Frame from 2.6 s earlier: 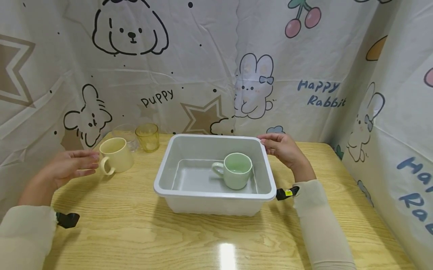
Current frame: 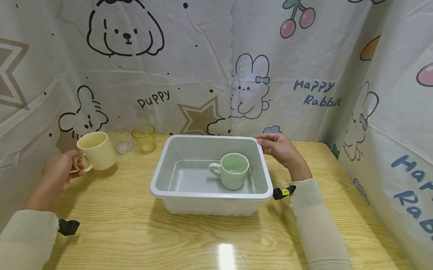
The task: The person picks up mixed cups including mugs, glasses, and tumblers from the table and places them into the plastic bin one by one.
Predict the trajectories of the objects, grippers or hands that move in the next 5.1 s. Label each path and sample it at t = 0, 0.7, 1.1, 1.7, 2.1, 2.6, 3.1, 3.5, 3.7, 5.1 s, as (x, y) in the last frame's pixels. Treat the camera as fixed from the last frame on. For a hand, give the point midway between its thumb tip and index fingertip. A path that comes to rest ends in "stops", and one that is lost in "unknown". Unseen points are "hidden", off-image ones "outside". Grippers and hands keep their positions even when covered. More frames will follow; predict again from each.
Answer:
pale yellow mug: (97, 151) (102, 139) (111, 135) (128, 129) (141, 125) (160, 125) (183, 132) (197, 139) (203, 143) (236, 171)
left hand: (88, 153) (90, 141) (96, 139) (112, 132) (124, 126) (142, 126) (165, 132) (177, 139) (183, 142) (216, 164)

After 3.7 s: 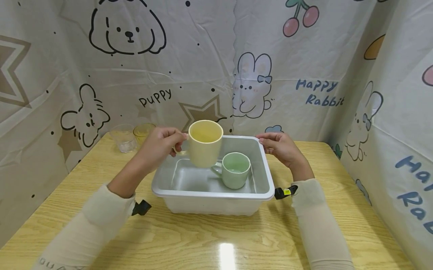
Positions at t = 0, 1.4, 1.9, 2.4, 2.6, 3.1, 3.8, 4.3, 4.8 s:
pale yellow mug: (205, 143) (239, 170) (241, 175) (242, 179) (242, 180) (240, 183) (237, 183) stops
left hand: (184, 141) (217, 164) (220, 171) (222, 177) (222, 179) (221, 183) (215, 182) stops

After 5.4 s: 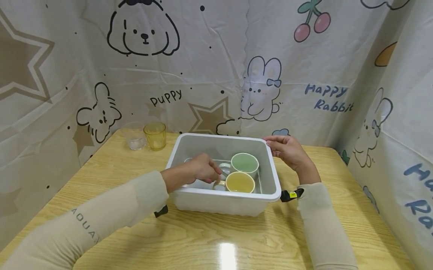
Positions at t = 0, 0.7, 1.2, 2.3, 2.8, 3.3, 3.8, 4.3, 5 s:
amber glass tumbler: (155, 136) (155, 136) (155, 136) (155, 136) (155, 136) (163, 133) (164, 133) (163, 134) (164, 130)
left hand: (220, 176) (209, 154) (195, 135) (168, 125) (167, 126) (167, 128) (167, 130) stops

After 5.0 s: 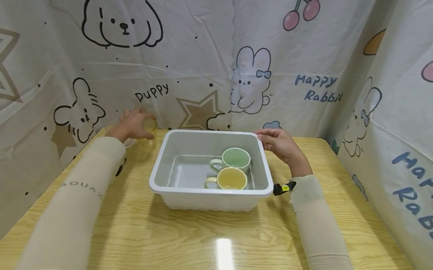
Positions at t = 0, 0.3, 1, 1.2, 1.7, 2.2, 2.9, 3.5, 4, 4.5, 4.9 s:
amber glass tumbler: (147, 129) (149, 127) (153, 123) (154, 122) (158, 122) (160, 118) (172, 121) (186, 131) (194, 146) (198, 156) (197, 158)
left hand: (157, 129) (159, 125) (163, 121) (164, 120) (168, 120) (170, 118) (180, 122) (195, 135) (202, 147) (204, 157) (202, 159)

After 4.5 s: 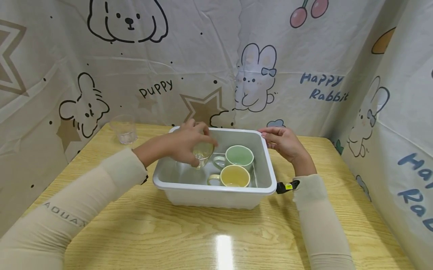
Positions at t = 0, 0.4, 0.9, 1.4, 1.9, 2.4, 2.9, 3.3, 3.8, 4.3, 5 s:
amber glass tumbler: (202, 153) (200, 156) (199, 161) stops
left hand: (207, 154) (206, 157) (204, 161) (204, 160) (204, 160) (203, 155) (195, 140) (180, 128) (156, 123) (140, 119) (130, 122)

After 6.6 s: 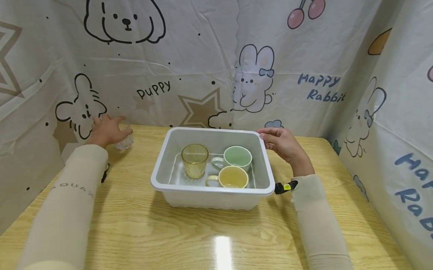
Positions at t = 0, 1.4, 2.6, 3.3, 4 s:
clear glass tumbler: (122, 135) (123, 128) (129, 120) (138, 122) (145, 126)
left hand: (131, 123) (134, 115) (142, 109) (152, 112) (158, 116)

